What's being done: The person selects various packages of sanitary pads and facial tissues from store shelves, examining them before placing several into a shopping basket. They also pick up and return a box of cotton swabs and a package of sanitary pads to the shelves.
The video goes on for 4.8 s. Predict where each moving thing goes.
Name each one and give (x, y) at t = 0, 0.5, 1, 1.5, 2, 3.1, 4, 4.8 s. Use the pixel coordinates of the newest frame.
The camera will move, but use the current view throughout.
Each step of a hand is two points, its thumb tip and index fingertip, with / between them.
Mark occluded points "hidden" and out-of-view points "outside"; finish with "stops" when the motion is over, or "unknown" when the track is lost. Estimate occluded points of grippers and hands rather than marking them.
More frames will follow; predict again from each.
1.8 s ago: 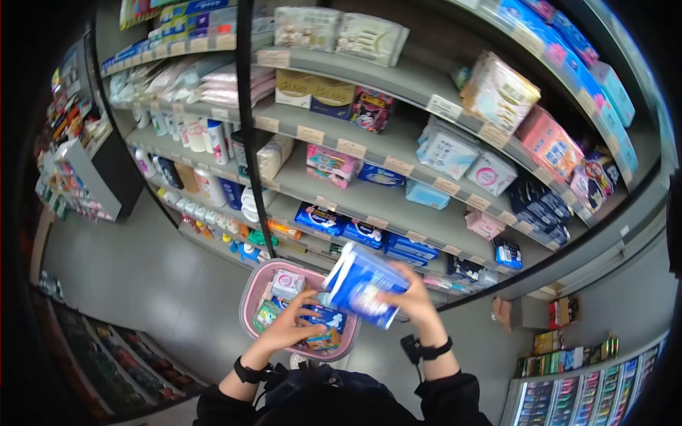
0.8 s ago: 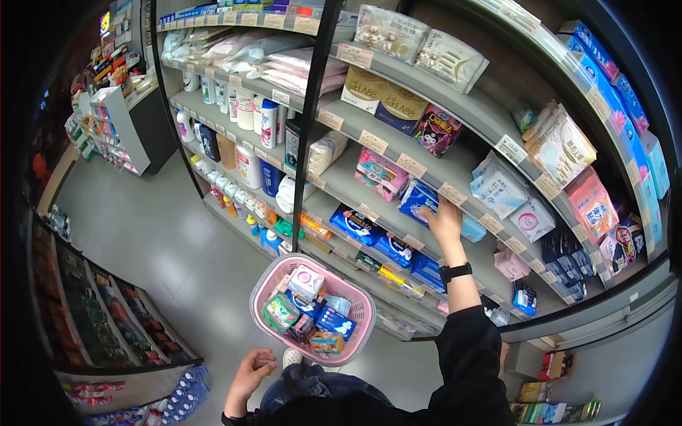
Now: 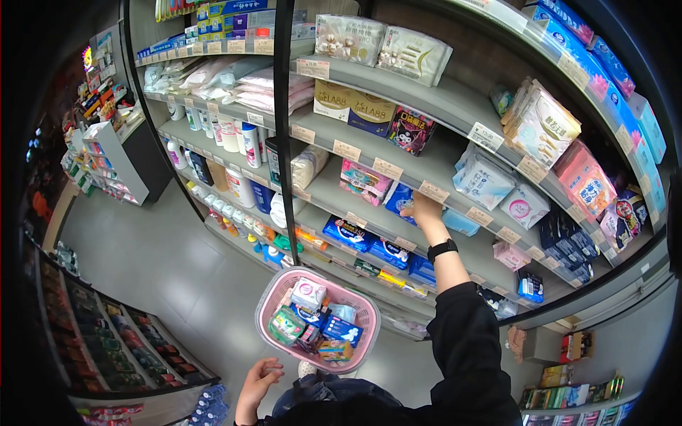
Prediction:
blue pack with white cloud label: (342, 331) (342, 331) (342, 331) (342, 331) (351, 325) (383, 350) (388, 346) (350, 335)
left hand: (279, 373)/(276, 360) (280, 372)/(280, 359) (320, 341)/(318, 329) (332, 338)/(343, 318) (334, 335)/(344, 313) (377, 368)/(387, 325) (364, 345)/(366, 310) (327, 338)/(324, 308)
right hand: (402, 216)/(416, 183) (425, 222)/(437, 199) (398, 354)/(397, 349) (419, 390)/(420, 386) (423, 389)/(424, 384) (386, 374)/(412, 340) (408, 369)/(423, 343) (423, 331)/(421, 321)

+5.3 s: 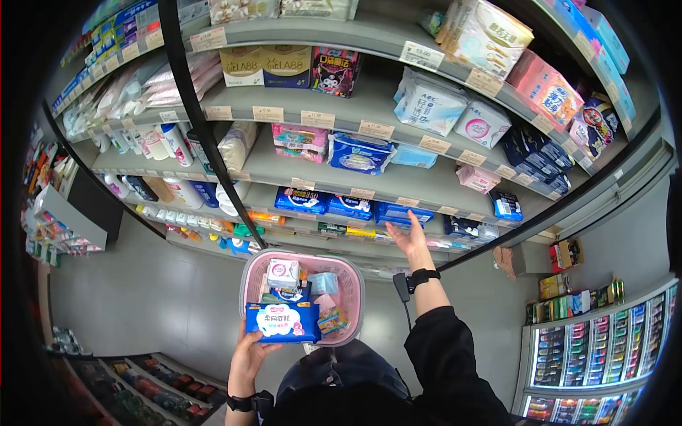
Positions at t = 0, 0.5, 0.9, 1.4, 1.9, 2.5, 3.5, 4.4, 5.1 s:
blue pack with white cloud label: (282, 322) (298, 306) (327, 292) (370, 260) (406, 217) (399, 216) (397, 213) (405, 216) (405, 216)
left hand: (260, 334)/(255, 312) (276, 319)/(267, 298) (305, 306)/(289, 283) (352, 275)/(330, 257) (337, 298)/(334, 284) (328, 302)/(325, 290) (306, 308)/(303, 299) (277, 266)/(287, 267) (278, 266)/(280, 269)
right hand: (407, 211)/(403, 215) (408, 204)/(400, 206) (410, 196)/(399, 195) (390, 265)/(381, 250) (419, 213)/(430, 209) (403, 226)/(417, 208) (400, 224)/(414, 209) (430, 304)/(430, 298) (417, 305)/(417, 297)

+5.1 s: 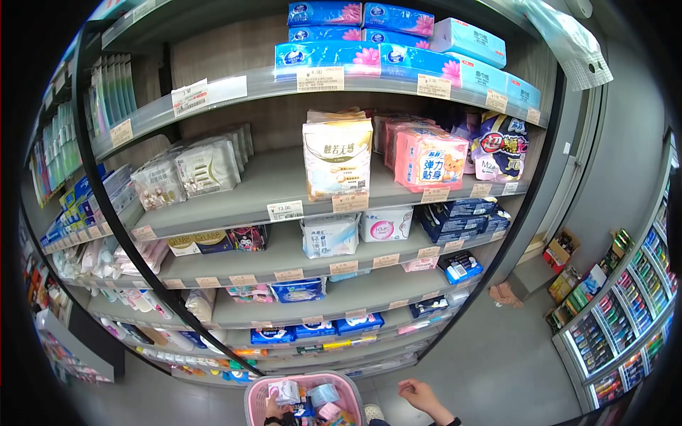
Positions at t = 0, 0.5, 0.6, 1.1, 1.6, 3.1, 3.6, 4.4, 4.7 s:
white ABC pad pack with pink circle: (283, 393) (296, 389) (307, 390) (351, 381) (405, 239) (390, 230) (387, 231) (373, 232) (367, 234)
left hand: (274, 389)/(278, 391) (285, 390)/(287, 391) (295, 393)/(299, 393) (335, 400)/(322, 379) (328, 417)/(324, 403) (333, 416)/(331, 404) (323, 425)/(322, 414) (321, 425)/(321, 412) (309, 420)/(307, 409)
right hand: (400, 392)/(400, 385) (397, 389)/(397, 381) (390, 389)/(391, 378) (360, 385)/(354, 360) (421, 239)/(430, 216) (389, 245)/(402, 219) (389, 246)/(399, 221) (367, 234)/(375, 211) (364, 228)/(367, 213)

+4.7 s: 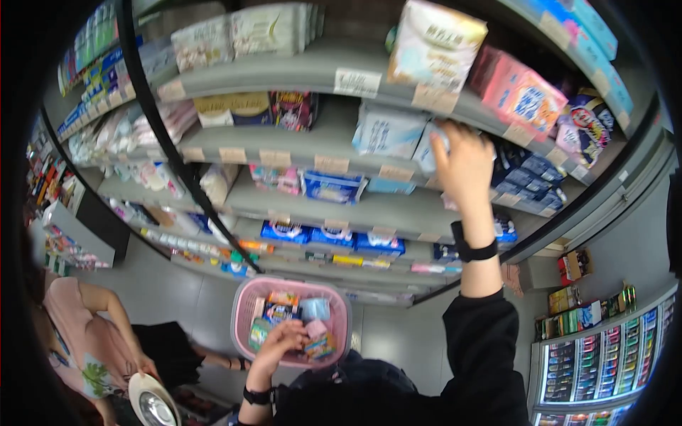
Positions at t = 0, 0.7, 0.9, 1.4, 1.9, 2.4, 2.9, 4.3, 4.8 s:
white ABC pad pack with pink circle: (432, 148) (454, 154) stops
yellow and blue soap pack: (320, 346) (320, 346) (320, 346) (326, 341) (325, 334) (362, 277) (418, 251) (438, 280) (436, 295)
left hand: (297, 338)/(299, 325) (287, 316)/(284, 312) (296, 322)/(292, 322) (314, 334)/(317, 335) (318, 328)/(319, 327) (361, 276)/(347, 274) (405, 264)/(388, 243) (427, 286)/(409, 272) (426, 305)/(408, 285)
right hand: (435, 138)/(442, 124) (413, 278)/(410, 277) (434, 281)/(429, 280) (444, 272)/(439, 269) (438, 277)/(432, 275) (403, 286)/(393, 255) (438, 256)/(416, 243) (449, 281)/(430, 269) (445, 300)/(425, 282)

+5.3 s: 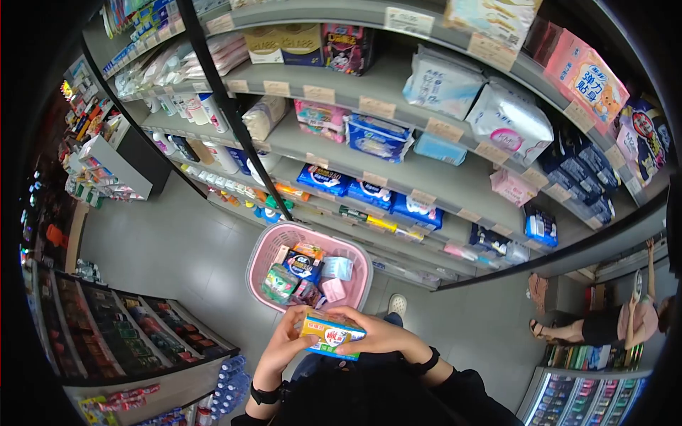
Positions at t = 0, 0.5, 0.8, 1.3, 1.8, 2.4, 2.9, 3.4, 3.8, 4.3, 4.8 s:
yellow and blue soap pack: (331, 335) (291, 342) (301, 318) (327, 272) (313, 230) (312, 201) (311, 202) (314, 200) (312, 198) (318, 200) (319, 200)
left hand: (319, 340)/(312, 308) (284, 352)/(283, 314) (293, 335)/(292, 295) (308, 300)/(309, 270) (248, 289)/(252, 269) (226, 297)/(229, 282) (230, 299)/(233, 284) (231, 299)/(234, 286) unknown
right hand: (340, 352)/(330, 313) (304, 363)/(301, 324) (314, 340)/(309, 305) (335, 297)/(338, 267) (314, 248)/(329, 226) (316, 215)/(329, 203) (315, 217)/(331, 208) (319, 205)/(335, 201) (320, 202)/(331, 199) (323, 207)/(334, 202) (336, 248)/(338, 240)

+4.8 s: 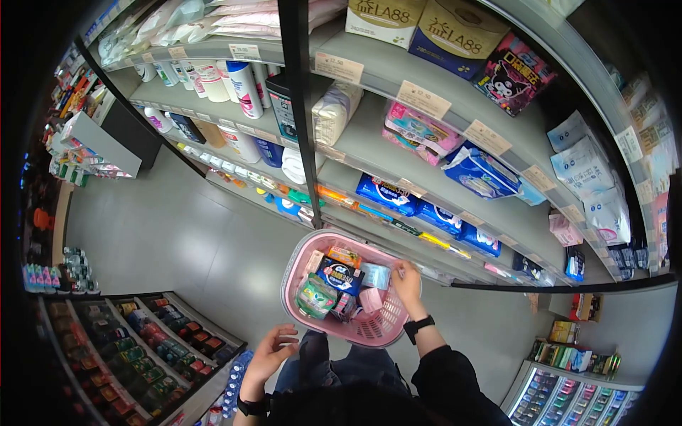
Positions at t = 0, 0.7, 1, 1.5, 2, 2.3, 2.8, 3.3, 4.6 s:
black and pink Kuromi pad pack: (344, 307) (343, 306) (346, 307) (388, 328) (396, 336) (404, 346) (427, 349) (420, 348) (545, 137)
left hand: (296, 347)/(294, 328) (293, 344)/(291, 327) (296, 341)/(294, 323) (374, 369)/(377, 302) (380, 375)/(376, 300) (387, 386)/(391, 315) (387, 396)/(400, 337) (391, 385)/(393, 355) (335, 356)/(335, 341)
right hand: (394, 270)/(397, 262) (341, 322)/(352, 295) (345, 309)/(358, 290) (392, 351)/(410, 290) (413, 382)/(450, 315) (422, 381)/(461, 319) (451, 377)/(481, 319) (455, 357)/(469, 327) (567, 166)/(555, 140)

